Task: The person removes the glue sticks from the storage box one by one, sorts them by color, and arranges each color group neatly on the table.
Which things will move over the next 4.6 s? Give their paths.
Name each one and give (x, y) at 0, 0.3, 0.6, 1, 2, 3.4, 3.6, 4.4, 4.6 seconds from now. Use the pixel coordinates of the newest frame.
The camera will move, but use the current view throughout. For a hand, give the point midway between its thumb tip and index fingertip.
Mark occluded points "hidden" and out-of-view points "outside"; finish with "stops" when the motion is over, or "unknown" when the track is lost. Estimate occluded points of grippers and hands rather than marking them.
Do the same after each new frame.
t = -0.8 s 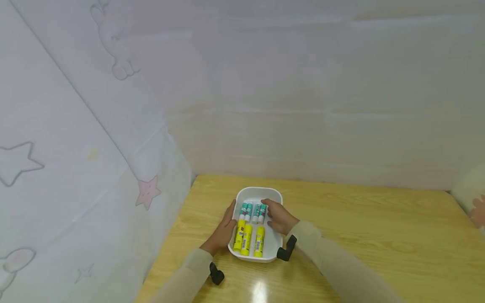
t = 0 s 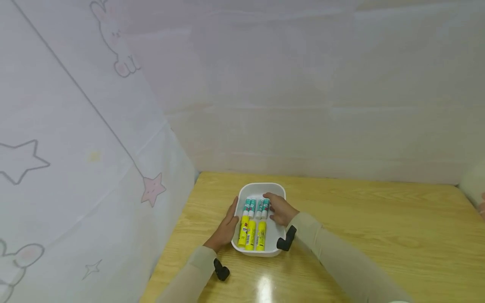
teal and white glue stick: (265, 209) (265, 209) (265, 209) (265, 209) (263, 209) (261, 209) (261, 208) (258, 205) (258, 203)
right hand: (262, 197) (262, 198) (257, 198) (260, 202) (258, 204) (255, 205) (255, 204) (253, 202) (253, 199)

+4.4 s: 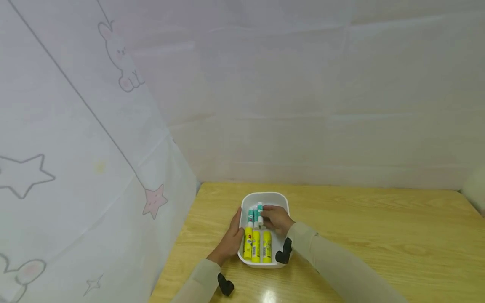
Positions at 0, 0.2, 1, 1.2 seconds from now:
teal and white glue stick: (260, 214) (259, 211) (282, 191) (290, 191)
right hand: (255, 211) (255, 207) (278, 188) (286, 188)

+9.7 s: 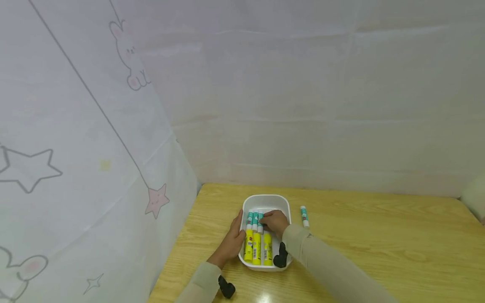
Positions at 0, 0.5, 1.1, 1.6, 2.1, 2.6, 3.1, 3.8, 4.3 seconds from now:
teal and white glue stick: (261, 222) (260, 222) (260, 220) (258, 219) (257, 213) (259, 210) (270, 201) (297, 197) (310, 207)
right hand: (255, 219) (256, 219) (256, 218) (254, 215) (254, 209) (256, 206) (266, 199) (293, 195) (307, 204)

